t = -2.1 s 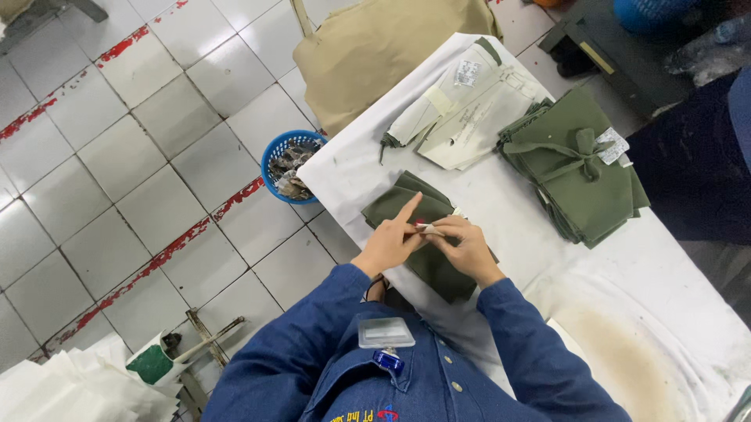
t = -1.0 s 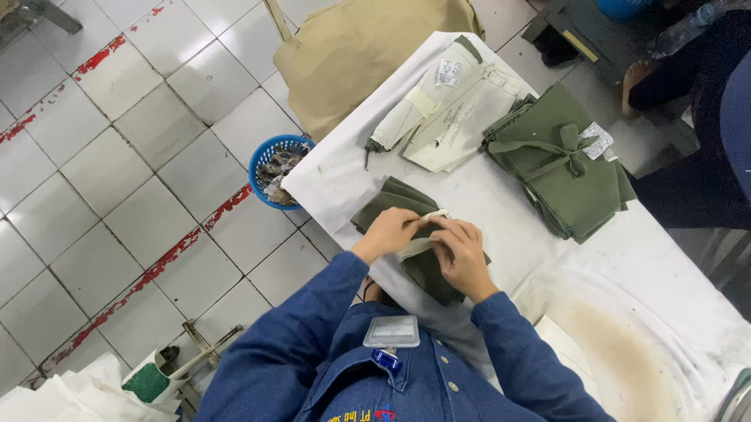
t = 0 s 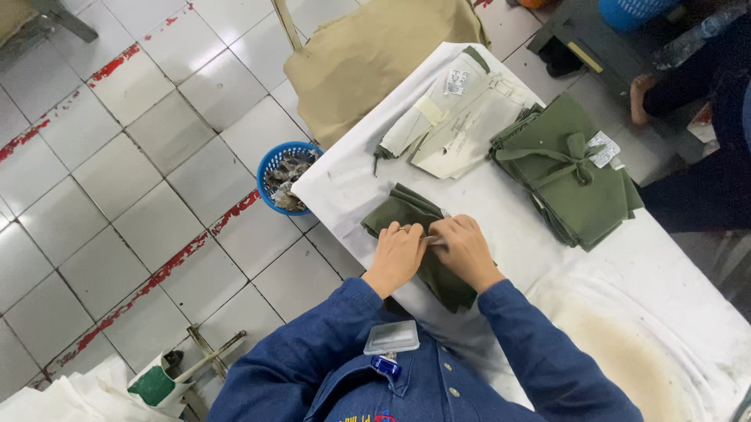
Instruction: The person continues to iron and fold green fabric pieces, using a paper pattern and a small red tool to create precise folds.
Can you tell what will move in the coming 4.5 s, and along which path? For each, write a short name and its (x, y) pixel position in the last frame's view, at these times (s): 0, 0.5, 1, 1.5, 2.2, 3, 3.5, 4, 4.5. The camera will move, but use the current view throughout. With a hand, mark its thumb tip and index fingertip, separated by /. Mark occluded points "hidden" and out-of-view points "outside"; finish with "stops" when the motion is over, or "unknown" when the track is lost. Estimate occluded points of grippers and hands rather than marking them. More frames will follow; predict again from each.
green fabric stack with red sticker: (427, 246) (427, 246) (429, 246) (430, 246) (432, 248) (424, 248) (427, 244) (440, 244) (620, 361)
cream fabric tie strip: (429, 239) (427, 241) (424, 241) (427, 241) (425, 242) (432, 240) (427, 258) (441, 261) (594, 365)
left hand: (427, 247)/(417, 245) (418, 241)/(407, 248) (414, 231)/(406, 247) (423, 233)/(413, 248) (425, 248)/(426, 239) (426, 267)/(420, 252) (416, 277)/(406, 284) (429, 267)/(416, 274) (572, 334)/(551, 338)
right hand: (436, 252)/(437, 241) (441, 248)/(443, 253) (443, 253)/(446, 254) (438, 235)/(441, 246) (429, 254)/(425, 243) (449, 251)/(437, 226) (450, 215)/(451, 210) (447, 225)/(468, 229) (665, 394)/(667, 396)

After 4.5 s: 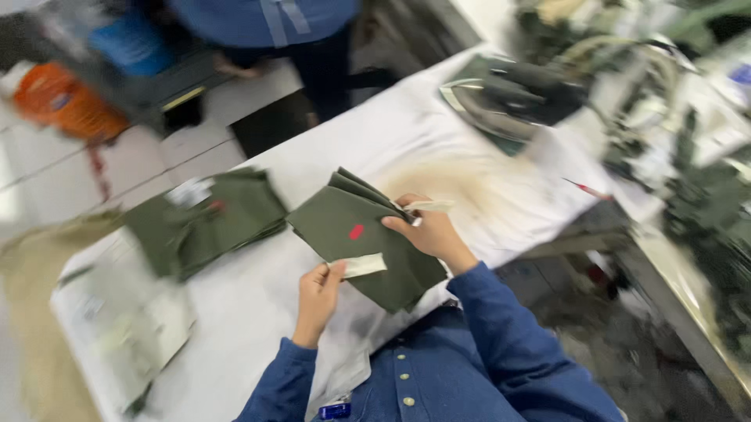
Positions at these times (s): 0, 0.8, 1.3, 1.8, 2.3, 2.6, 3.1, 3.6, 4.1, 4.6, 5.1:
green fabric stack with red sticker: (366, 240) (407, 226) (408, 226) (403, 226) (398, 229) (397, 232) (429, 192) (424, 187) stops
cream fabric tie strip: (364, 265) (382, 246) (382, 245) (383, 242) (387, 242) (381, 243) (340, 264) (320, 274) (370, 245) (244, 338) (272, 312)
green fabric tie strip: hidden hidden outside (653, 192) (495, 226) (498, 228) (500, 228) (502, 229) (504, 229) (456, 231) (456, 204)
small white paper label: hidden hidden hidden hidden hidden hidden (369, 249) (369, 253) (386, 233) (406, 209) (425, 157)
left hand: (341, 270)/(342, 288) (381, 213)/(383, 248) (384, 214)/(385, 244) (383, 251)/(367, 237) (381, 258)/(373, 241) (370, 249)/(370, 248) (289, 286)/(293, 283) (359, 262)/(359, 258) (371, 246)/(368, 248) (220, 332)/(222, 357) (449, 234)/(415, 203)
right hand: (386, 225)/(393, 218) (698, 151)/(714, 151) outside unknown

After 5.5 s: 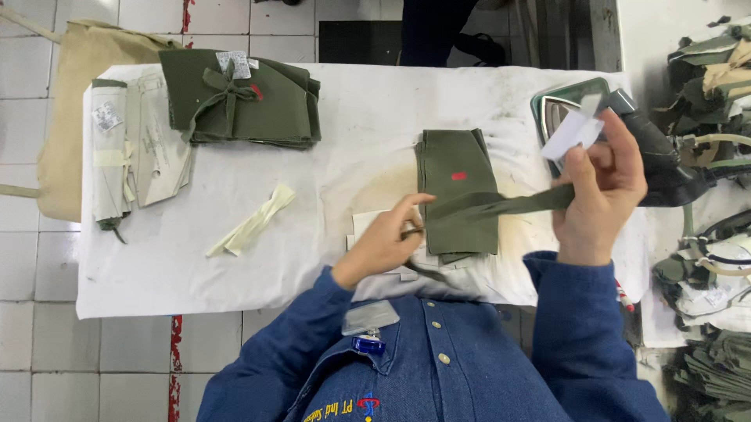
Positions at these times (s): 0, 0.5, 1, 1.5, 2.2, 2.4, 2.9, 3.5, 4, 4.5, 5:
green fabric stack with red sticker: (458, 192) (458, 192) (458, 192) (458, 192) (458, 192) (458, 192) (458, 192) (458, 192) (458, 192) (455, 201) (499, 180)
green fabric tie strip: (481, 207) (503, 209) (480, 212) (451, 261) (454, 266) (458, 269) (450, 257) (397, 207) (368, 204) (395, 152) (395, 152)
small white paper label: (571, 135) (454, 236) (440, 233) (458, 219) (450, 235) (451, 242) (441, 227) (406, 213) (396, 138) stops
left hand: (422, 241)/(436, 208) (444, 251)/(435, 218) (436, 231)/(439, 221) (454, 234)/(448, 229) (440, 244)/(447, 237) (437, 239)/(442, 238) (425, 221)/(422, 229) (369, 227)/(376, 239) (327, 283)/(302, 274) (475, 175)/(494, 161) (476, 141)/(490, 134)
right hand: (569, 158)/(604, 126) (468, 243)/(461, 211) (508, 245)/(508, 237) (463, 238)/(464, 232) (451, 242)/(452, 244) (457, 243)/(447, 245) (451, 219)/(447, 229) (395, 193)/(394, 215) (408, 141)/(425, 117) (474, 241)/(489, 238) (538, 225)/(545, 209)

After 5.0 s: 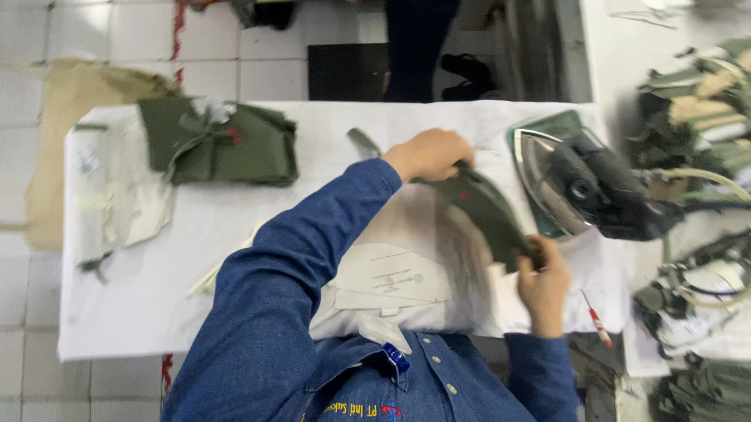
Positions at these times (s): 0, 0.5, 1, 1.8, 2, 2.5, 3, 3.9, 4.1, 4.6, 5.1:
green fabric stack with red sticker: (479, 213) (343, 268) (350, 263) (336, 272) (336, 272) (336, 272) (341, 271) (345, 270) (354, 267) (346, 267) (340, 271)
green fabric tie strip: (364, 143) (364, 143) (367, 197) (343, 241) (320, 257) (331, 264) (332, 267) (346, 262) (349, 258) (321, 267) (329, 264)
small white paper label: (379, 169) (379, 169) (382, 170) (361, 211) (354, 225) (359, 224) (353, 231) (357, 226) (358, 228) (342, 229) (343, 235)
left hand: (455, 175)/(468, 168) (323, 222)/(327, 219) (322, 233)/(304, 203) (349, 241)/(345, 250) (324, 244)/(321, 263) (324, 285)/(351, 279) (345, 281)/(338, 287) (347, 263)/(348, 264) (329, 269)/(323, 273) (313, 266)/(307, 276) (338, 268)/(344, 253)
right hand: (519, 258)/(525, 241) (397, 280)/(399, 269) (401, 173)/(409, 166) (372, 237)/(367, 237) (372, 250)/(366, 219) (335, 314)/(324, 313) (355, 269)/(353, 262) (371, 271)/(364, 255) (390, 258)/(385, 254) (352, 247)/(348, 248) (363, 262)/(345, 255)

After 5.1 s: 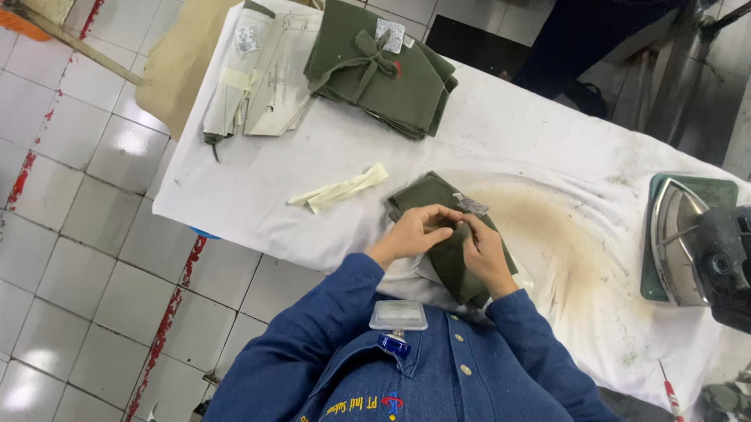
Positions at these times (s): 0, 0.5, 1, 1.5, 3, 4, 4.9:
green fabric stack with red sticker: (452, 238) (448, 239) (450, 243) (451, 244) (454, 238) (456, 247) (387, 70)
green fabric tie strip: (460, 226) (456, 215) (447, 226) (447, 225) (443, 228) (445, 235) (373, 69)
small white paper label: (472, 205) (476, 207) (472, 208) (473, 208) (468, 204) (462, 207) (387, 23)
left hand: (452, 235)/(461, 223) (445, 236)/(446, 224) (442, 229)/(445, 210) (443, 228)/(445, 214) (420, 195)/(417, 187) (428, 199)/(430, 198) (343, 17)/outside
right hand: (472, 239)/(455, 226) (454, 239)/(450, 231) (450, 250)/(445, 234) (460, 240)/(450, 237) (497, 278)/(506, 257) (499, 286)/(515, 276) (442, 105)/(451, 82)

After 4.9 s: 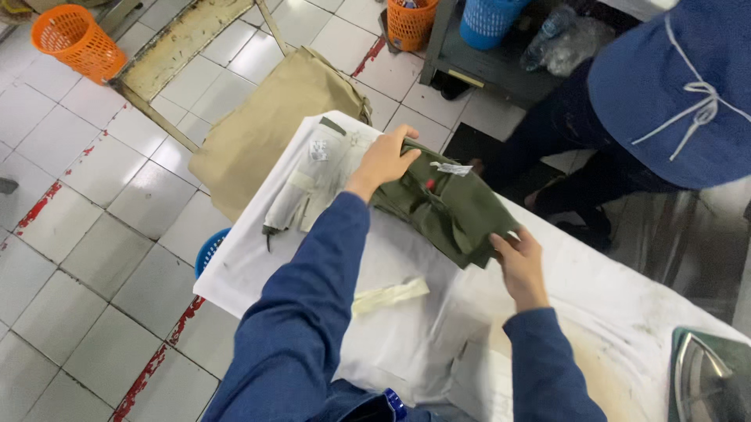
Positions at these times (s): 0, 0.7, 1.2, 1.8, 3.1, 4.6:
rolled white and green fabric bundle: (304, 177) (304, 177) (310, 178) (287, 175) (528, 375) (504, 358)
left hand: (419, 161)/(416, 143) (406, 161)/(389, 134) (312, 204)/(291, 188) (299, 213)/(274, 197) outside/(497, 418) (503, 375)/(488, 344)
right hand: (494, 245)/(503, 225) (485, 239)/(505, 223) (485, 246)/(509, 228) (484, 251)/(526, 233) outside/(551, 419) outside

